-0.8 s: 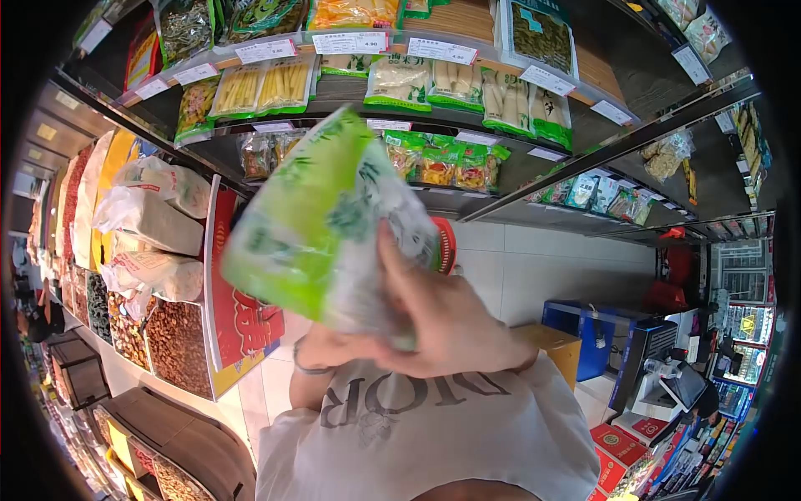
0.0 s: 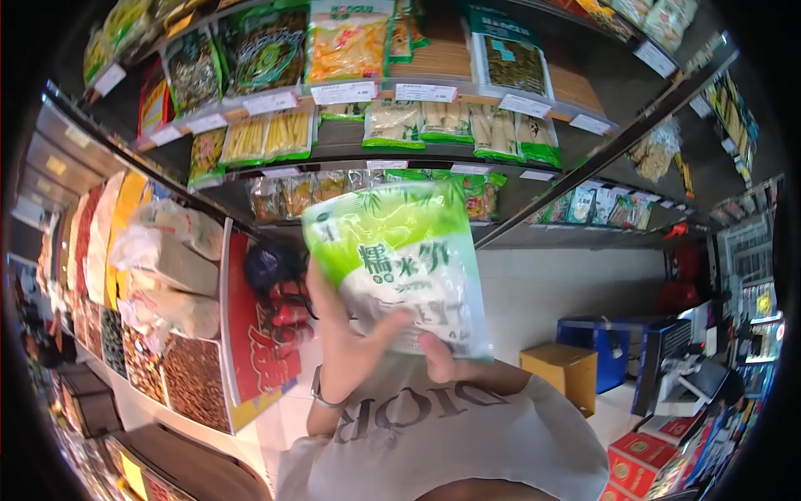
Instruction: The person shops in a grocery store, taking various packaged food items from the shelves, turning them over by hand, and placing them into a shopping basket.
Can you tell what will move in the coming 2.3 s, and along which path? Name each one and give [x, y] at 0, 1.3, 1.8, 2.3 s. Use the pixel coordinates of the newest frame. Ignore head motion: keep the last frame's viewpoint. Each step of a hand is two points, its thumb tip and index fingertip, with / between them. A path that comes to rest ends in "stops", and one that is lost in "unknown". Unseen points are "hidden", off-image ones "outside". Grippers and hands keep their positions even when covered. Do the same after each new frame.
green and white bamboo shoot packet: [400, 266] [441, 270] [473, 252] [540, 231]
left hand: [408, 310]/[328, 247] [415, 283]/[415, 263] [443, 245]/[446, 233] [539, 152]/[528, 142]
right hand: [413, 347]/[402, 292] [457, 301]/[460, 281] [497, 260]/[500, 251] [571, 235]/[569, 227]

